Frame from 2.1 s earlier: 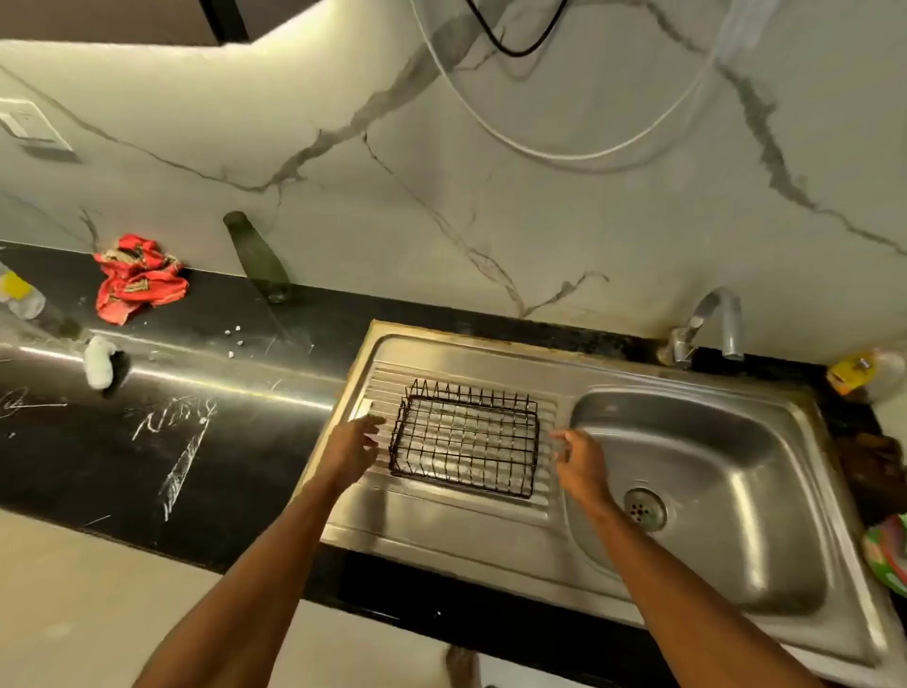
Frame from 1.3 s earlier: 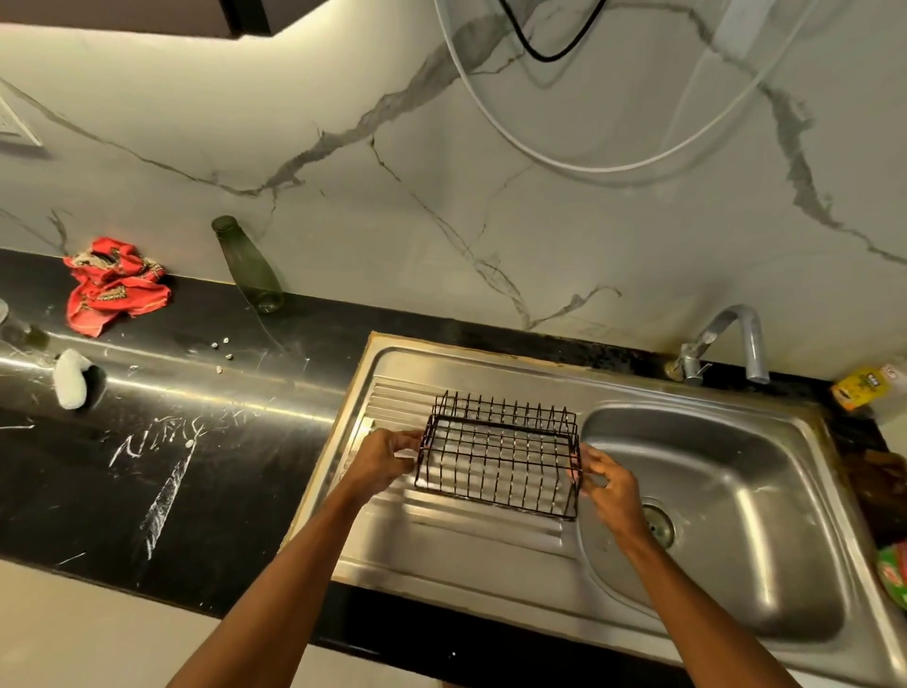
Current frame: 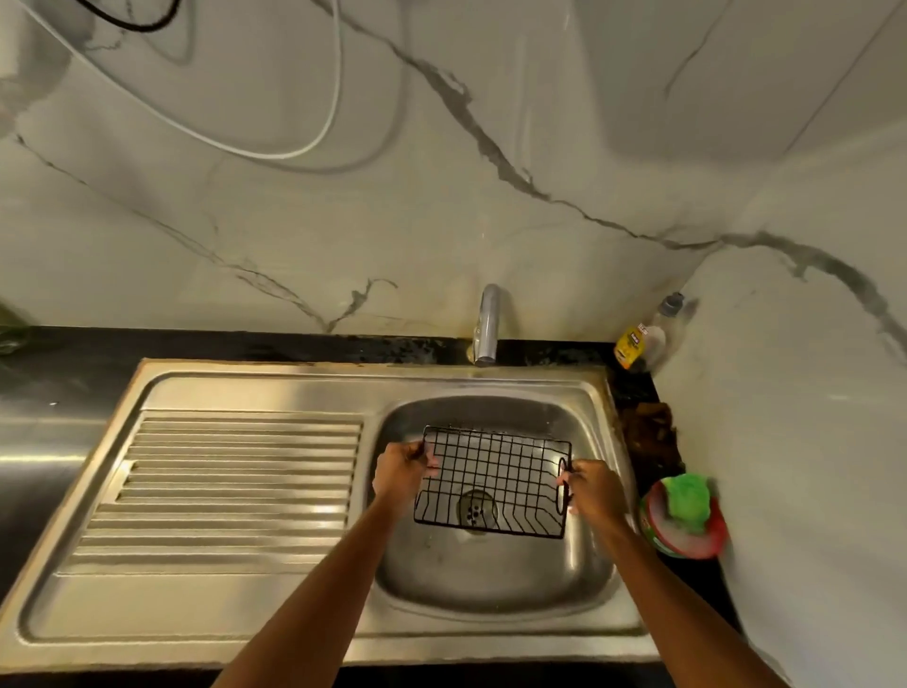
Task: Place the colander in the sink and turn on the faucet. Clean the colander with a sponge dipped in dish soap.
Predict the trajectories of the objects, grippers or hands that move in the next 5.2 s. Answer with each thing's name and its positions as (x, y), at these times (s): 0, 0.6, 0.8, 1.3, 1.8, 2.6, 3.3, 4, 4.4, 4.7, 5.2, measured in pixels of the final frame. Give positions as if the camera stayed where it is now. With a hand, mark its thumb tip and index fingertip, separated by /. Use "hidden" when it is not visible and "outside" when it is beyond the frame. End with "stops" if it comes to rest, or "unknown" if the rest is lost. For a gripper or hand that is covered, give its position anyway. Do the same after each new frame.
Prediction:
green sponge: (686, 499) (686, 499) (686, 499) (686, 499) (686, 499) (686, 499) (665, 506) (677, 505) (684, 504) (691, 503) (718, 493)
left hand: (431, 455)/(433, 456) (414, 480)/(419, 479) (412, 480)/(415, 477) (491, 362)/(479, 368) (472, 353)/(475, 357) (524, 445)/(517, 442) (651, 532)/(635, 494) (649, 531)/(638, 494) (648, 535)/(657, 512) (648, 538)/(643, 514) (591, 545)/(577, 519)
right hand: (567, 476)/(560, 482) (551, 480)/(547, 459) (551, 482)/(547, 459) (528, 510)/(524, 494) (489, 465)/(499, 465) (564, 452)/(563, 442) (648, 512)/(676, 508) (659, 497)/(669, 496) (673, 508)/(665, 502) (686, 510)/(693, 507) (728, 493)/(716, 474)

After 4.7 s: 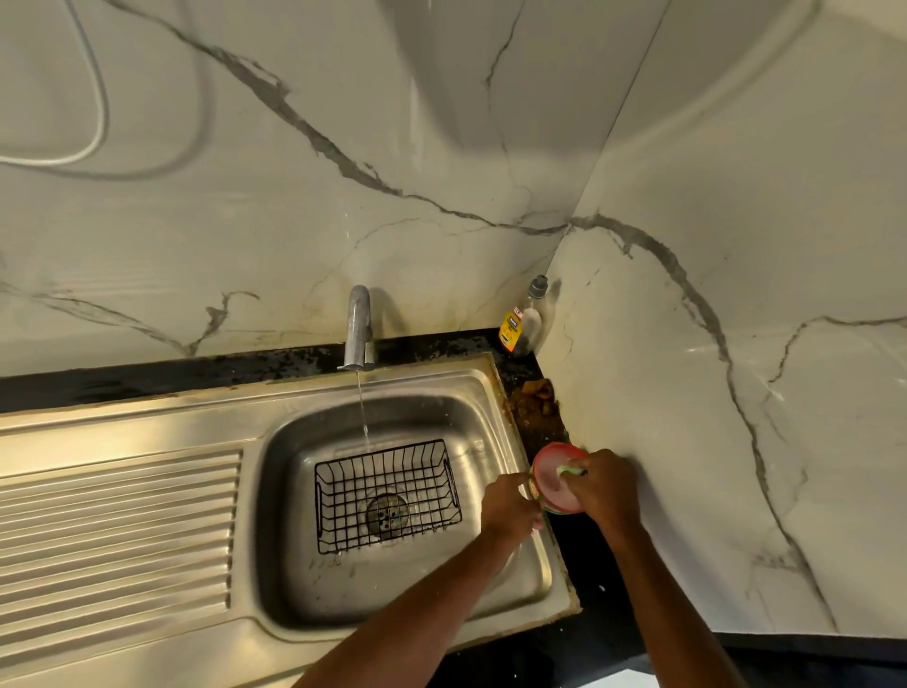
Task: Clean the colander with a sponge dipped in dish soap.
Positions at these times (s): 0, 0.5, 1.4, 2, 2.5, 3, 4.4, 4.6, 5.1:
black wire basket colander: (387, 496) (387, 496) (388, 494) (397, 491) (388, 502) (360, 486) (357, 469) (359, 473) (366, 465)
green sponge: (570, 470) (587, 458) (570, 463) (578, 465) (575, 462) (383, 436) (372, 449) (354, 461) (391, 439)
left hand: (538, 509)/(533, 488) (489, 528)/(475, 505) (333, 492)/(297, 482) (338, 495)/(338, 507) (343, 502)/(336, 500) (341, 465)/(317, 459) (339, 469)/(311, 440) stops
right hand: (565, 477)/(572, 472) (593, 456)/(583, 441) (580, 474)/(582, 455) (595, 450)/(583, 447) (552, 467)/(563, 451) (391, 443)/(379, 419) (402, 467)/(373, 426) (389, 476)/(359, 439) (404, 463)/(378, 421)

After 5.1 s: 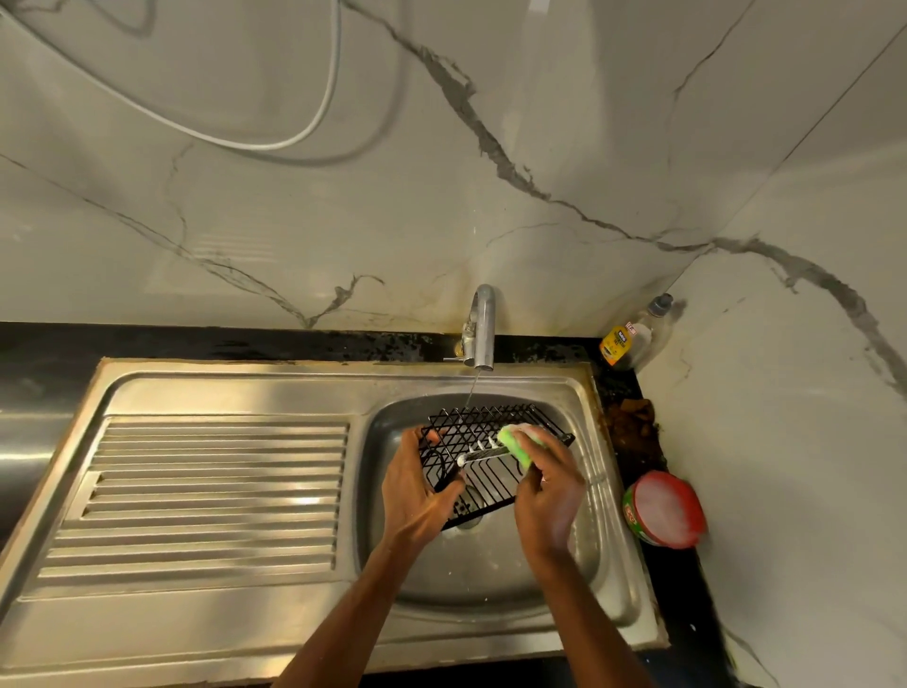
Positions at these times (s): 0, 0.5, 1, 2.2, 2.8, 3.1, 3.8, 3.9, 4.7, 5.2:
green sponge: (516, 445) (502, 445) (489, 445) (487, 428) (488, 440) (502, 435) (498, 458) (468, 460) (493, 437) (512, 450)
left hand: (466, 470)/(437, 433) (465, 474)/(439, 431) (467, 477)/(438, 433) (468, 485)/(441, 438) (480, 493)/(451, 442) (484, 489)/(452, 435) (471, 482)/(439, 433) (470, 478)/(437, 428) (472, 480)/(439, 432) (476, 483)/(445, 434)
right hand: (525, 471)/(507, 427) (514, 475)/(497, 430) (505, 469)/(496, 427) (500, 456)/(486, 419) (515, 464)/(503, 425) (517, 468)/(506, 428) (511, 484)/(497, 446) (504, 479)/(488, 441) (512, 458)/(498, 424) (520, 466)/(504, 434)

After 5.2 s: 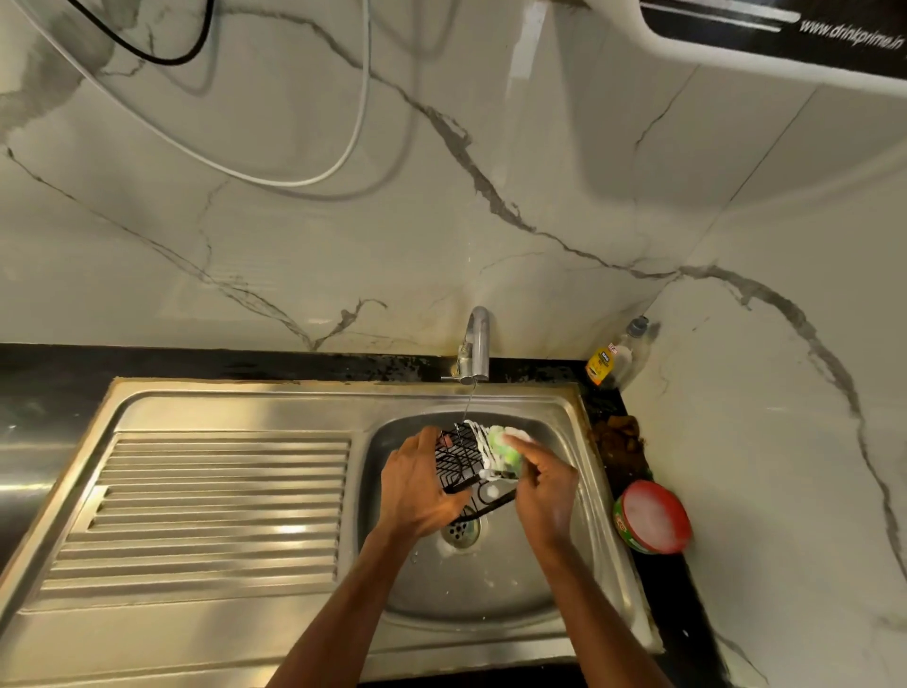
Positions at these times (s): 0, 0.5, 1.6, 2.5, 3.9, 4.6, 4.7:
black wire basket colander: (473, 470) (470, 465) (460, 478) (475, 481) (487, 470) (484, 485) (482, 485)
green sponge: (507, 451) (497, 437) (480, 441) (525, 463) (477, 480) (499, 454) (518, 447)
left hand: (475, 483)/(446, 439) (472, 481)/(444, 435) (471, 490)/(450, 445) (466, 496)/(442, 452) (448, 480)/(420, 454) (451, 494)/(435, 460) (448, 494)/(432, 458)
right hand: (515, 467)/(500, 435) (513, 455)/(501, 416) (498, 452)/(479, 422) (542, 479)/(533, 455) (500, 483)/(477, 473) (511, 467)/(495, 447) (532, 465)/(518, 432)

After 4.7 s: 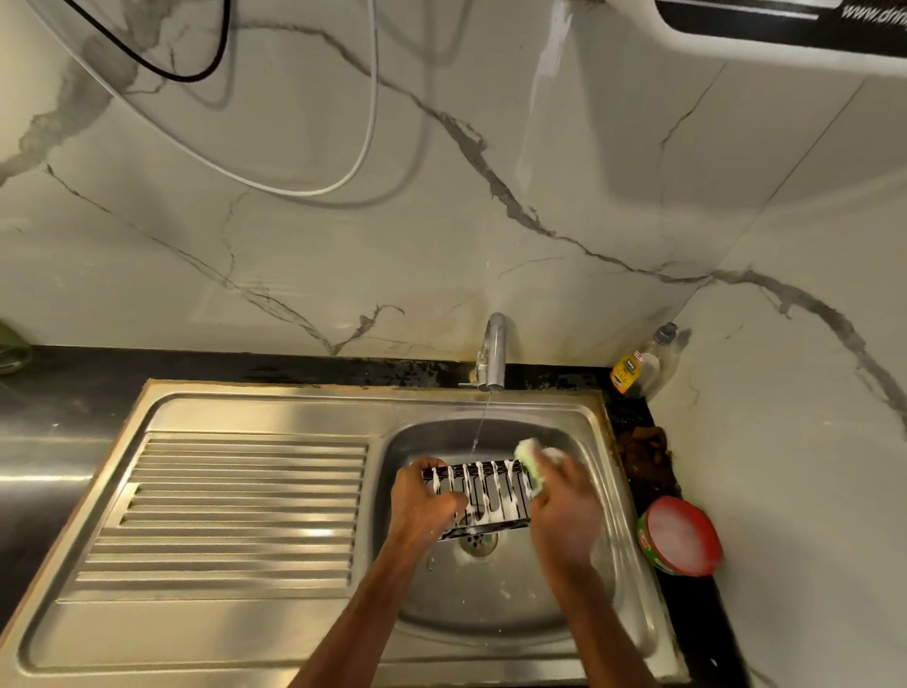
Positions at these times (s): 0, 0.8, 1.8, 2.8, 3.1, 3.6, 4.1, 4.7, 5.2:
green sponge: (534, 458) (531, 487) (545, 478) (529, 485) (507, 492) (532, 486) (505, 469) (536, 456) (523, 478)
left hand: (461, 504)/(446, 467) (466, 512)/(449, 473) (456, 508)/(437, 469) (451, 504)/(428, 464) (449, 501)/(429, 461) (438, 513)/(419, 474) (440, 513)/(419, 474) (446, 508)/(426, 468) (443, 504)/(424, 466)
right hand: (548, 478)/(534, 442) (529, 505)/(544, 468) (521, 502)/(544, 462) (551, 529)/(532, 485) (548, 523)/(522, 487) (539, 527)/(533, 481) (540, 507)/(519, 463) (537, 502)/(530, 457) (540, 516)/(521, 481)

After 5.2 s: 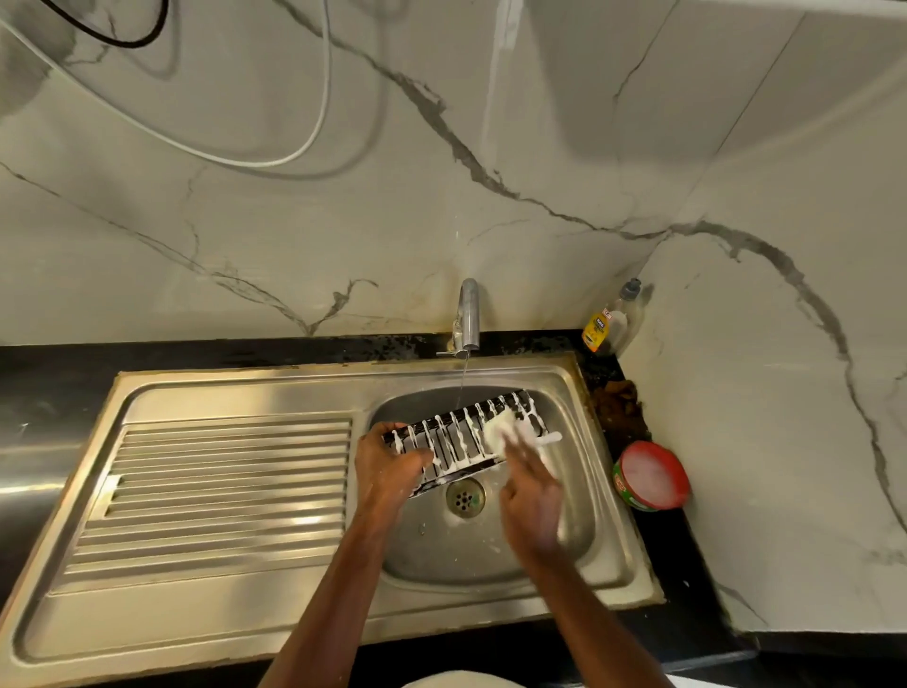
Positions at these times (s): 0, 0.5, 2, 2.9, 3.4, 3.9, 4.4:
black wire basket colander: (469, 441) (457, 441) (455, 443) (453, 450) (450, 436) (489, 454) (487, 444)
green sponge: (502, 431) (497, 444) (469, 425) (539, 413) (555, 392) (484, 412) (480, 413)
left hand: (428, 461)/(407, 429) (420, 463)/(399, 436) (427, 459)/(398, 430) (411, 464)/(391, 439) (391, 453)/(388, 424) (456, 413)/(482, 434) (447, 410)/(469, 442)
right hand: (520, 464)/(500, 434) (535, 461)/(513, 431) (497, 445)/(475, 417) (562, 439)/(547, 411) (554, 422)/(552, 387) (497, 429)/(484, 407) (492, 446)/(469, 414)

